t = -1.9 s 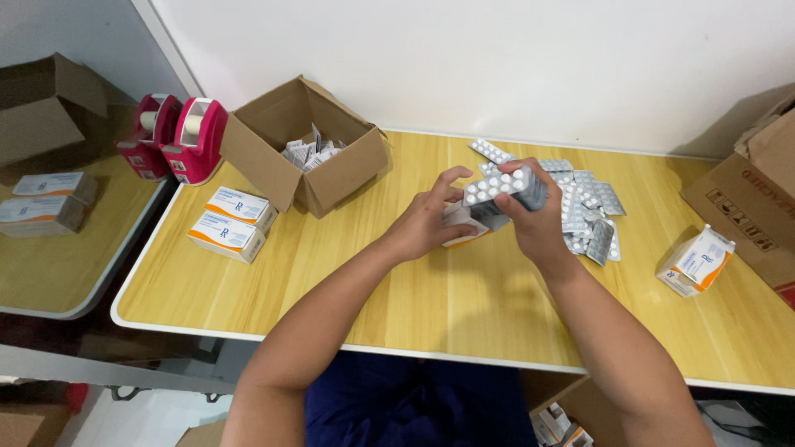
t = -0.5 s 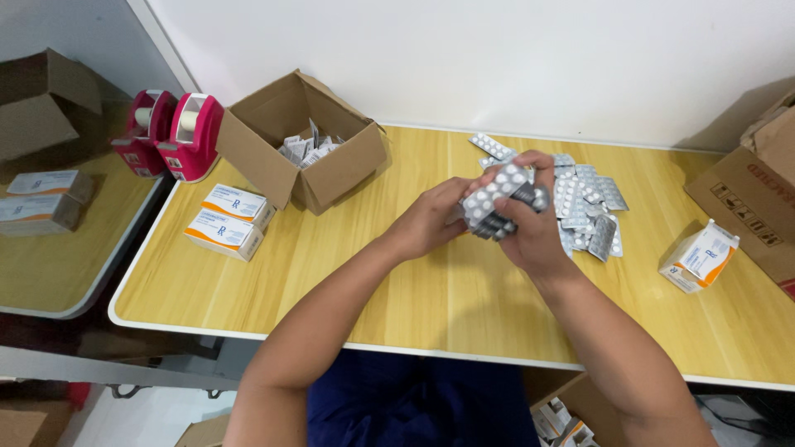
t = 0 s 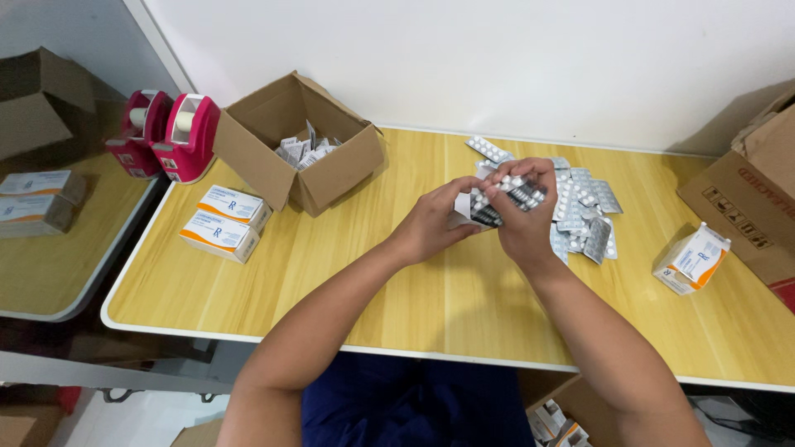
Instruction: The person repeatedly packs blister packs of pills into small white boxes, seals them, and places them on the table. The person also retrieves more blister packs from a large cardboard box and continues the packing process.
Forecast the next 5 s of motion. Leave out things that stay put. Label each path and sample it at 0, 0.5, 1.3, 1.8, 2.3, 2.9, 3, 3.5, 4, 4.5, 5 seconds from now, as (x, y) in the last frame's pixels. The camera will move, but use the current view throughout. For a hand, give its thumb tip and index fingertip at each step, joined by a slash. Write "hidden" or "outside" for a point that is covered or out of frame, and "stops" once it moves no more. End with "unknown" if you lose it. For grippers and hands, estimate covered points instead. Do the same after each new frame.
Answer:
white and orange medicine box: (467, 214) (466, 214) (468, 220) (464, 215) (464, 215) (451, 212) (446, 211) (440, 219) (461, 222) (466, 222) (469, 218)
stack of silver blister packs: (503, 199) (501, 197) (491, 196) (492, 198) (526, 189) (516, 197) (510, 198) (462, 220) (506, 211) (500, 206) (498, 202)
left hand: (480, 231)/(481, 182) (480, 231)/(477, 178) (479, 228)/(487, 170) (469, 225)/(473, 166) (465, 226)/(473, 187) (447, 232)/(467, 167) (443, 231)/(460, 154) (444, 241)/(458, 158) (469, 240)/(476, 158) (474, 240)/(478, 164) (478, 240)/(479, 164)
right hand: (486, 189)/(515, 173) (473, 199)/(494, 179) (509, 185)/(494, 164) (501, 177)/(488, 173) (509, 189)/(515, 180) (506, 194)/(506, 191) (498, 197)/(499, 193) (465, 229)/(455, 215) (501, 204)/(522, 195) (470, 201)/(514, 195) (477, 191)/(519, 189)

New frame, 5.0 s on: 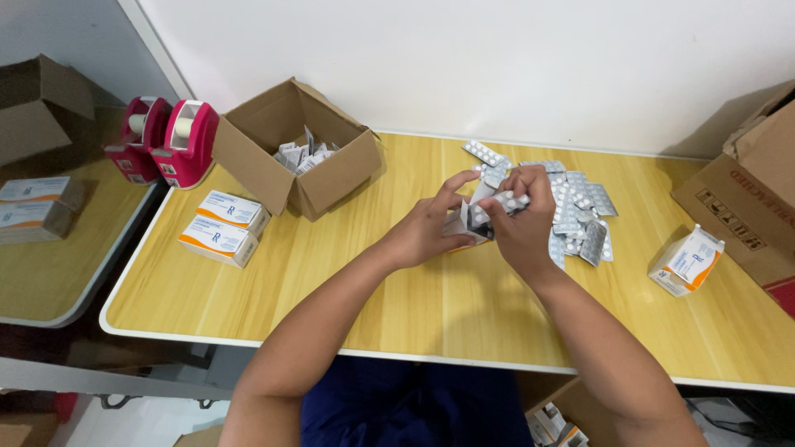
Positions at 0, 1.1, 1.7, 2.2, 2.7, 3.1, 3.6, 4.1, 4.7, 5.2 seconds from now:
white and orange medicine box: (467, 223) (466, 222) (456, 212) (461, 215) (452, 204) stops
stack of silver blister packs: (496, 207) (475, 216) (463, 199) (463, 207) (452, 207) (448, 210) (446, 209) (443, 207) (449, 202) (451, 195)
left hand: (476, 246)/(476, 170) (473, 238)/(479, 173) (462, 217)/(436, 156) (466, 225)/(458, 182) (435, 204)/(448, 184) (434, 205)/(448, 185) (440, 205)/(447, 186) (448, 206)/(446, 183) (463, 203)/(449, 178) (464, 200)/(439, 157)
right hand: (474, 197)/(516, 194) (454, 223)/(486, 207) (460, 221)/(449, 194) (480, 198)/(467, 180) (475, 205)/(476, 172) (467, 212)/(467, 187) (464, 215)/(460, 196) (465, 214)/(460, 195) (473, 208)/(469, 189) (478, 196)/(481, 179)

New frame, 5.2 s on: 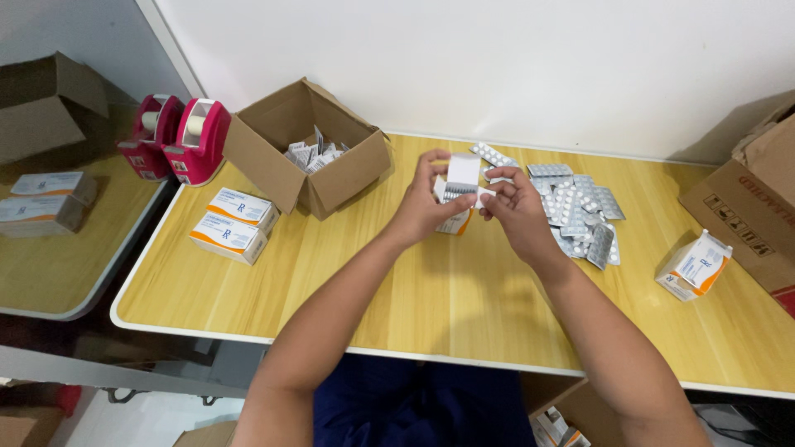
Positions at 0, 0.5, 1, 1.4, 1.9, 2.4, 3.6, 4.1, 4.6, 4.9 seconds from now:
white and orange medicine box: (457, 202) (465, 203) (463, 207) (463, 207) (455, 190) (244, 301) hidden hidden hidden hidden
large cardboard box with red print: (755, 204) (755, 204) (755, 204) (755, 204) (755, 204) (755, 204) (755, 204) outside outside outside
left hand: (471, 199)/(446, 157) (464, 204)/(463, 186) (464, 203)/(452, 179) (466, 201)/(462, 188) (468, 218)/(464, 176) (227, 321)/(244, 279) (652, 279)/(665, 260) outside (755, 256)/outside (756, 273)/outside
right hand: (484, 196)/(487, 179) (498, 176)/(501, 166) (480, 194)/(482, 186) (476, 203)/(478, 198) (462, 209)/(466, 187) (429, 245)/(421, 208) outside outside outside outside

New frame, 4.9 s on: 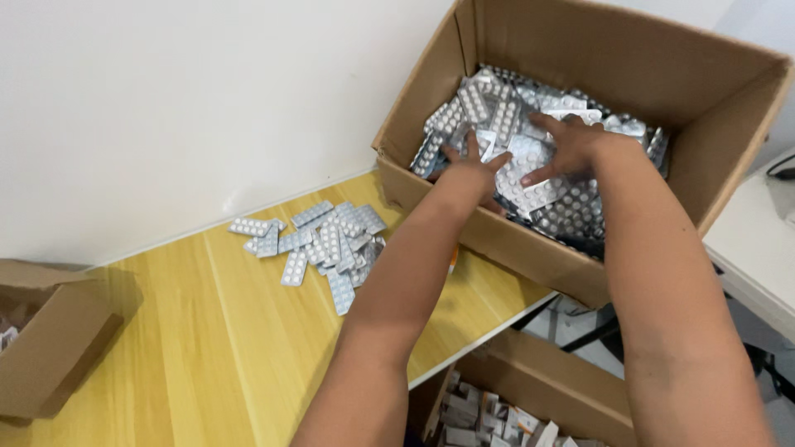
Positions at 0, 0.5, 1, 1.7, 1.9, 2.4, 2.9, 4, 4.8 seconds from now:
white and orange medicine box: (450, 253) (450, 253) (450, 253) (450, 253) (450, 253) (450, 253) (450, 253) (450, 253) (218, 291)
handful of silver blister packs: (524, 174) (522, 186) (522, 162) (532, 118) (542, 102) (558, 87) (509, 42) (365, 224) (365, 224)
left hand: (498, 219)/(510, 155) (493, 218)/(512, 163) (486, 172)/(494, 156) (492, 152)/(493, 131) (504, 134)/(503, 105) (513, 113)/(520, 82) (460, 65)/(469, 28) (343, 233)/(337, 200) (226, 306)/(197, 276)
right hand: (528, 194)/(531, 118) (541, 229)/(513, 164) (532, 190)/(527, 152) (552, 128)/(557, 102) (563, 115)/(572, 95) (572, 99)/(583, 73) (521, 56)/(528, 21) (404, 217)/(397, 193) (249, 282)/(250, 277)

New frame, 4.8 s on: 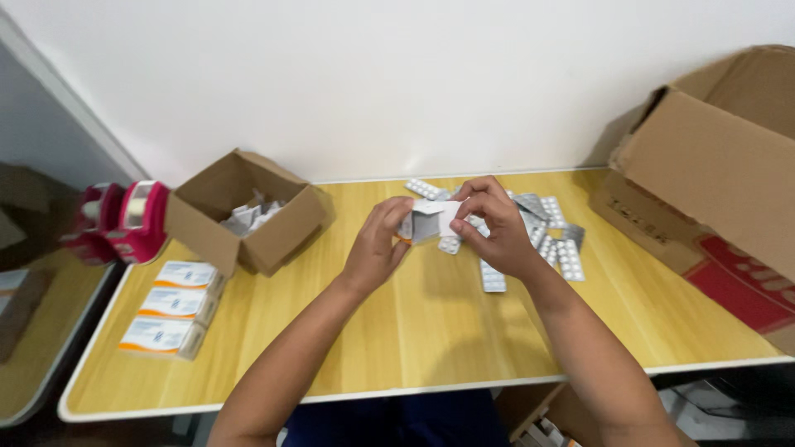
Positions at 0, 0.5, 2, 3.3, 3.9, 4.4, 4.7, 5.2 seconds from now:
white and orange medicine box: (425, 222) (398, 240) (359, 194) (384, 220) (388, 230) (396, 234) (400, 239) (396, 233)
folded paper leaflet: hidden hidden (260, 155) (411, 238) (404, 238) (404, 236) hidden hidden
left hand: (412, 238)/(413, 204) (385, 244)/(397, 232) (381, 212)/(361, 180) (392, 239)/(386, 210) (393, 248)/(401, 221) (395, 257)/(404, 225) (403, 266)/(418, 239) (392, 256)/(408, 225)
right hand: (451, 223)/(456, 219) (421, 260)/(409, 259) (271, 159)/(268, 143) (426, 238)/(432, 249) (417, 260)/(401, 245) (414, 275)/(402, 245) (416, 281)/(417, 263) (424, 271)/(411, 239)

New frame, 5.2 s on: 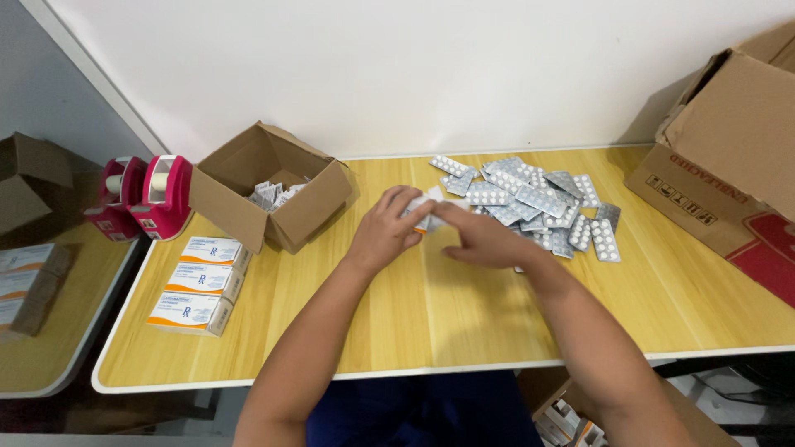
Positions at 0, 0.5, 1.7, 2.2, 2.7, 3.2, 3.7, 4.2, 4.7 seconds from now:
white and orange medicine box: (422, 211) (393, 214) (372, 206) stops
silver blister pack: (488, 195) (487, 195) (417, 223) (410, 218) (409, 218) (410, 213) (392, 209) (393, 207) (410, 211)
silver blister pack: hidden (482, 219) hidden (483, 217) (463, 239) (448, 232) (448, 232) (448, 231) (446, 248)
silver blister pack: hidden hidden hidden hidden (470, 194) (468, 208) (410, 215) (407, 209) (418, 205)
left hand: (415, 236)/(434, 204) (429, 234)/(419, 186) (416, 200)/(432, 207) (414, 199)/(419, 200) (417, 201)/(421, 202) (422, 203)/(426, 204) (398, 192)/(406, 197) (400, 199)/(405, 200) (431, 203)/(431, 203)
right hand: (448, 250)/(434, 218) (490, 205)/(491, 194) (439, 226)/(432, 218) (483, 227)/(479, 222) (460, 266)/(441, 246) (470, 201)/(474, 197) (441, 228)/(440, 198) (459, 238)/(458, 229) (438, 229)/(437, 209)

